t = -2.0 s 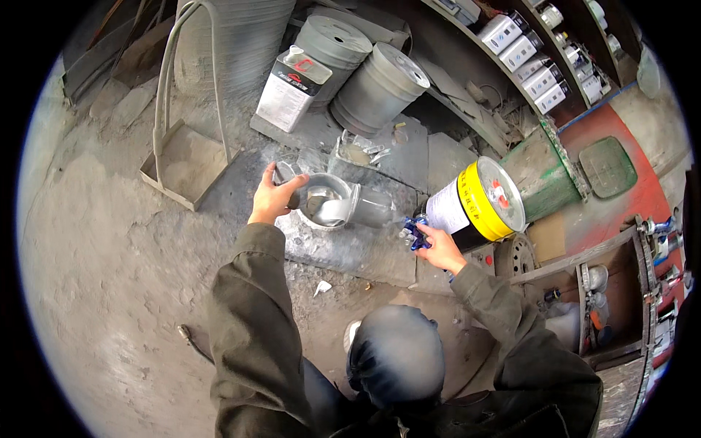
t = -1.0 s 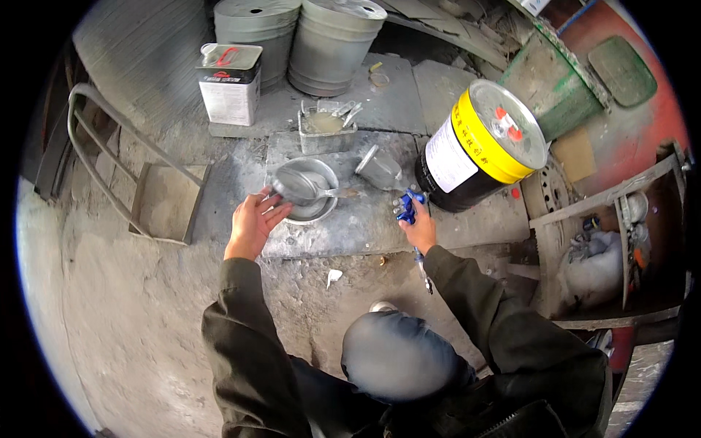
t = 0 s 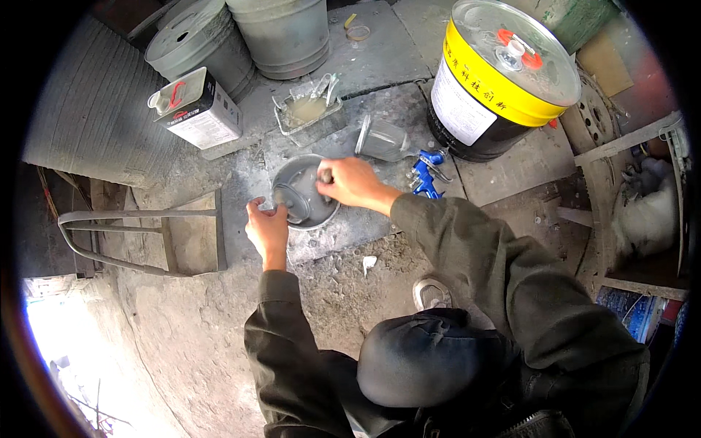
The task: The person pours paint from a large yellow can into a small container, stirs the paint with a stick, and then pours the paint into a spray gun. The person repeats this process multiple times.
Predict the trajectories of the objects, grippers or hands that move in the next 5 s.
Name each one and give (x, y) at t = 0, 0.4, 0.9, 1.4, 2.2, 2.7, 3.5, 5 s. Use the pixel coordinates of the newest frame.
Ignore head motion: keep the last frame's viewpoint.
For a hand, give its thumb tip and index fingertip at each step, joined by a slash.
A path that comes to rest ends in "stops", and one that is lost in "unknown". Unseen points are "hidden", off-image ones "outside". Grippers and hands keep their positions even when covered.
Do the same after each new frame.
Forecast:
round gray paint cup lid: (290, 204) (295, 204) (293, 193) (298, 197) (298, 191) (297, 186) (299, 189) (297, 193)
left hand: (280, 207)/(262, 202) (295, 214)/(277, 198) (292, 209)/(278, 182) (290, 214)/(279, 184) (295, 203)/(284, 178) (294, 196)/(281, 178) (298, 201)/(286, 173) (297, 207)/(282, 179)
right hand: (319, 179)/(325, 173) (318, 196)/(319, 190) (328, 200)/(328, 199) (326, 181)/(330, 174) (332, 202)/(326, 193) (333, 198)/(331, 190) (329, 204)/(327, 195) (327, 202)/(323, 192)

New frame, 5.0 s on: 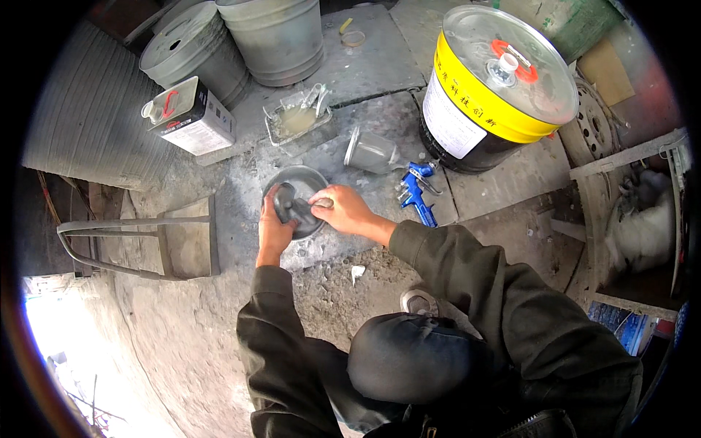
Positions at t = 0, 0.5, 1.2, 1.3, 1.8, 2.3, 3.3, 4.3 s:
round gray paint cup lid: (287, 203) (283, 197) (303, 207) (319, 170) (310, 183) (307, 189) (303, 194) (297, 206)
paint-stained brush: (309, 205) (308, 203) (318, 215) (335, 175) (326, 186) (325, 190) (323, 199) (313, 200)
left hand: (287, 216)/(272, 188) (285, 211)/(266, 192) (297, 205)/(285, 187) (308, 186)/(295, 167) (303, 187)/(293, 171) (293, 198)/(284, 179) (297, 204)/(286, 184) (290, 227)/(277, 195)
right hand: (315, 213)/(312, 203) (315, 212)/(312, 202) (327, 212)/(321, 203) (335, 190)/(330, 181) (330, 190)/(326, 183) (328, 198)/(325, 191) (330, 203)/(325, 196) (316, 208)/(312, 201)

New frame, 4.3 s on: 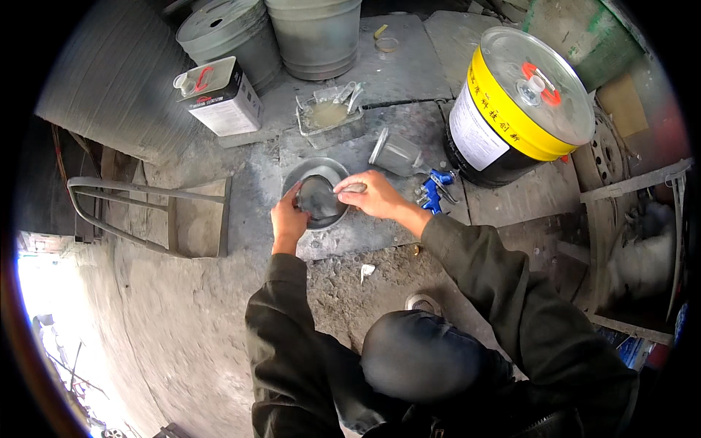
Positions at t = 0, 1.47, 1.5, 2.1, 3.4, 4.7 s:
paint-stained brush: (337, 192) (338, 185) (337, 184) (339, 197) (352, 164) (338, 176)
left hand: (307, 217)/(298, 184) (294, 210)/(293, 197) (296, 210)/(294, 197) (298, 210)/(283, 194) (300, 212)/(294, 192) (312, 216)/(318, 185)
right hand: (339, 199)/(336, 192) (343, 190)/(344, 184) (343, 192)/(344, 185) (343, 196)/(345, 191) (350, 163)/(349, 162) (341, 186)/(341, 178)

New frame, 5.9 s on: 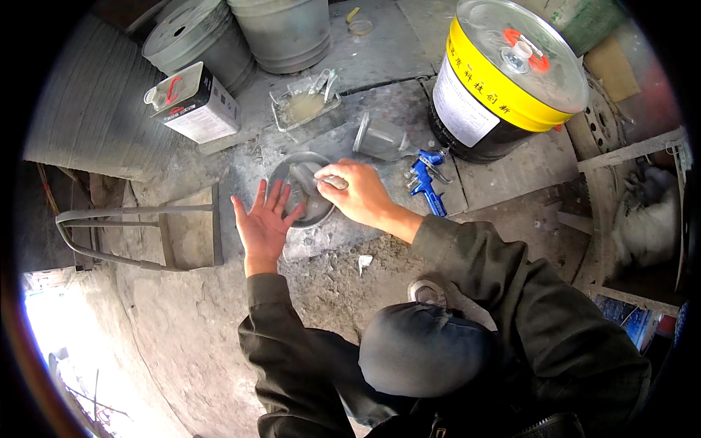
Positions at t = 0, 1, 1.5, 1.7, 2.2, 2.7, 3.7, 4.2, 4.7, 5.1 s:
round gray paint cup lid: (303, 197) (303, 197) (308, 180) (309, 178) (288, 190) (291, 194) (299, 192) (301, 190) (295, 192) (288, 193)
paint-stained brush: (315, 181) (306, 199) (337, 162) (338, 165) (314, 188) (310, 179) (313, 190) (315, 196) (313, 193) (308, 202)
left hand: (234, 195)/(270, 180) (250, 191)/(303, 181) (324, 201)/(318, 192) (315, 197)/(313, 192) (282, 205)/(266, 197) (278, 203)/(266, 194) (289, 204)/(273, 187) (280, 200)/(269, 183) (281, 202)/(270, 191) (276, 206)/(258, 189)
right hand: (321, 186)/(322, 176) (314, 211)/(310, 198) (343, 168)/(345, 159) (344, 170)/(345, 161) (318, 194)/(317, 187) (318, 174)/(318, 173) (324, 213)/(330, 205) (328, 212)/(325, 208) (326, 212)/(325, 208) (322, 210)/(318, 203)

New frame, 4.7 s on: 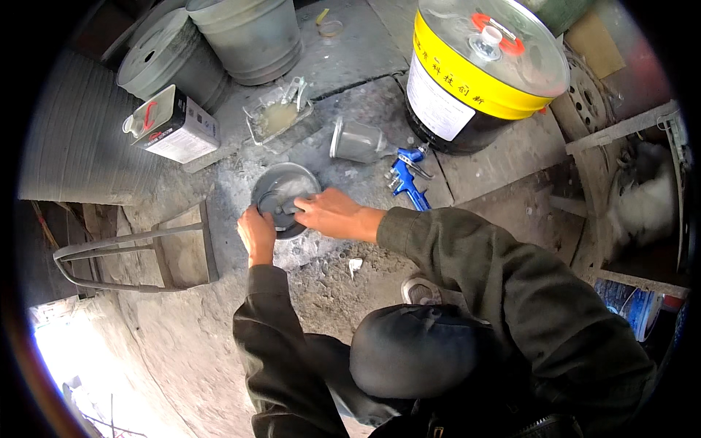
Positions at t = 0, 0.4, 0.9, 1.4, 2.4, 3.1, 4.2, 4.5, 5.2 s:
paint-stained brush: (296, 205) (291, 214) (291, 217) (292, 209) (298, 208) (301, 205) (302, 199) (302, 210) (308, 180)
left hand: (268, 215)/(256, 205) (263, 220)/(244, 204) (267, 213)/(256, 202) (278, 219)/(257, 196) (268, 214)/(252, 199) (275, 211)/(261, 185) (279, 219)/(262, 193) (282, 221)/(265, 192) (272, 217)/(258, 193)
right hand: (310, 222)/(309, 218) (305, 220)/(301, 214) (302, 223)/(299, 216) (302, 218)/(307, 212) (314, 226)/(311, 220) (315, 223)/(314, 218) (315, 212)/(309, 203) (315, 216)/(309, 210) (309, 186)/(309, 179)

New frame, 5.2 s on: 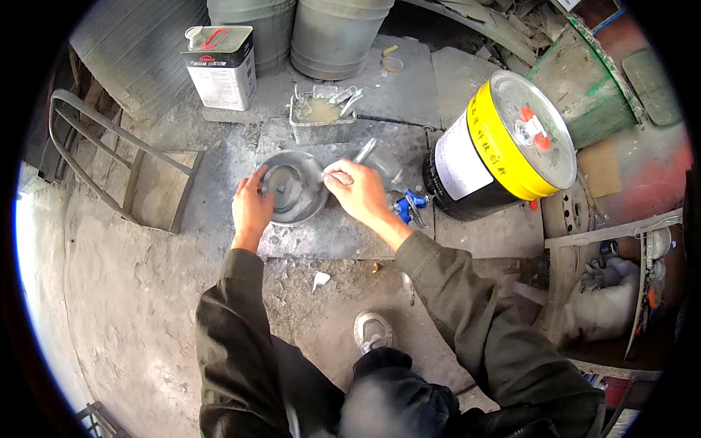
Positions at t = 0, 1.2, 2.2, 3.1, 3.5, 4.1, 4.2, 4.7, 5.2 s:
paint-stained brush: (325, 175) (303, 201) (304, 197) (311, 193) (311, 184) (313, 197) (310, 192) (333, 171) (345, 178)
left hand: (267, 197)/(266, 168) (268, 188)/(263, 166) (270, 188)/(270, 169) (275, 201)/(274, 163) (263, 204)/(256, 179) (267, 207)/(263, 179) (266, 206)/(264, 180) (261, 195)/(254, 177) (269, 195)/(258, 185)
right hand: (325, 181)/(326, 176) (311, 219)/(309, 216) (310, 213)/(308, 210) (318, 212)/(313, 207) (318, 199)/(313, 196) (317, 199)/(316, 191) (312, 198)/(311, 191) (339, 176)/(338, 170) (350, 187)/(349, 179)

